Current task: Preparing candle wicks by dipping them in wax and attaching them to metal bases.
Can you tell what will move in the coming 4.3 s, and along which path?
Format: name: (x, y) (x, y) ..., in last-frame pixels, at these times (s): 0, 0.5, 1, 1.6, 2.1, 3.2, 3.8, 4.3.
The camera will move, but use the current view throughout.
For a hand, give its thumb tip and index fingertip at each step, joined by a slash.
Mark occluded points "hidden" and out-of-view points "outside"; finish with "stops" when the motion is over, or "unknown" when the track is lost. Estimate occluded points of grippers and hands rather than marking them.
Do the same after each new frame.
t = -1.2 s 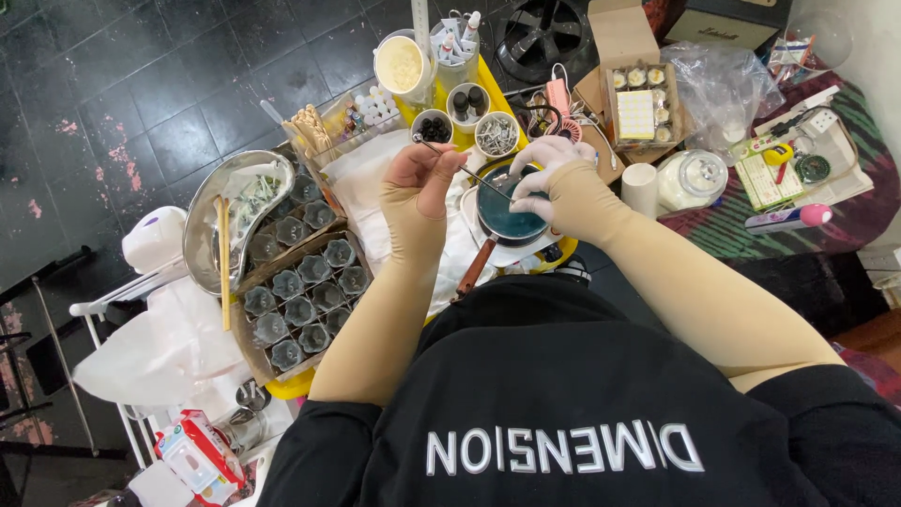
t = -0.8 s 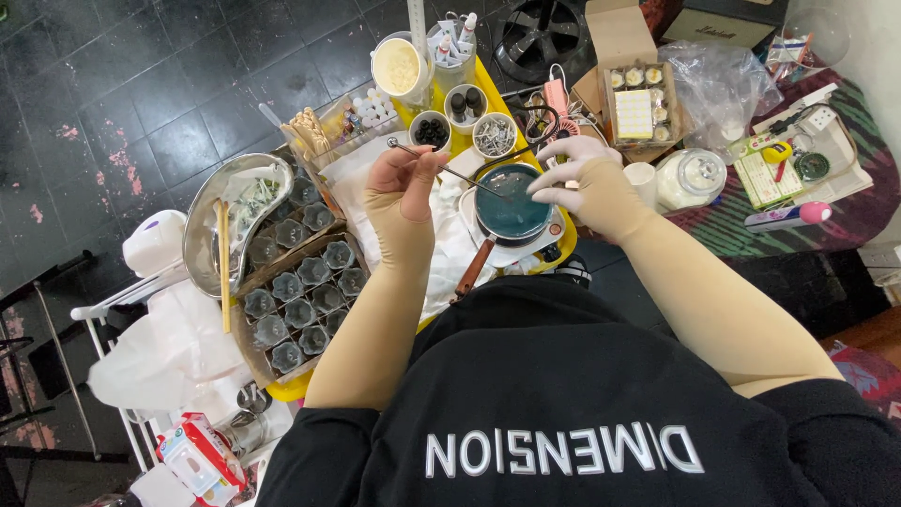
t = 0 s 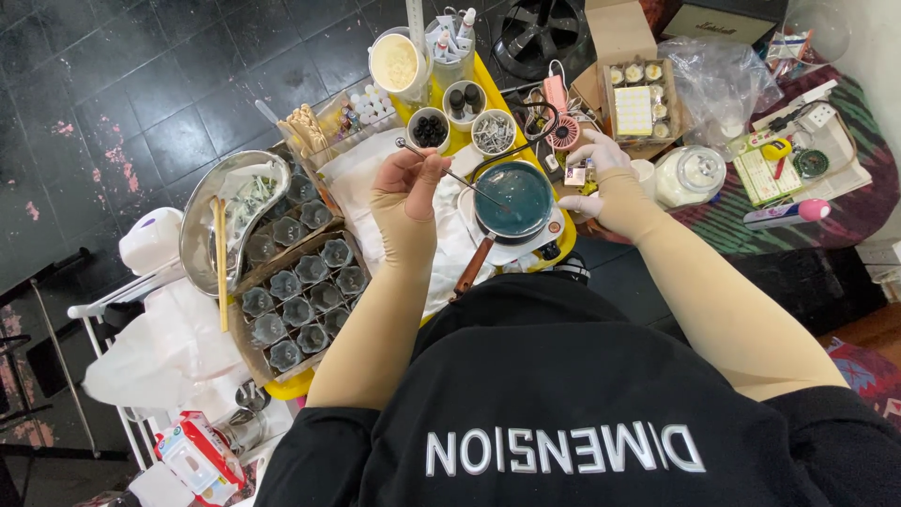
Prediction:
thin metal stirring rod: (452, 173) (450, 173) (451, 176) (444, 181) (437, 185) (439, 187) (420, 184) (395, 221)
left hand: (434, 161)/(429, 157) (430, 159)/(427, 157) (430, 161)/(427, 160) (424, 169)/(418, 168) (420, 175)/(413, 173) (421, 176)/(414, 176) (375, 177)/(370, 174) (342, 210)/(333, 206)
right hand: (560, 205)/(572, 161) (561, 248)/(545, 195) (592, 226)/(584, 177) (601, 239)/(599, 238) (553, 216)/(581, 213) (558, 215)/(583, 221) (570, 241)/(577, 185) (570, 248)/(584, 190)

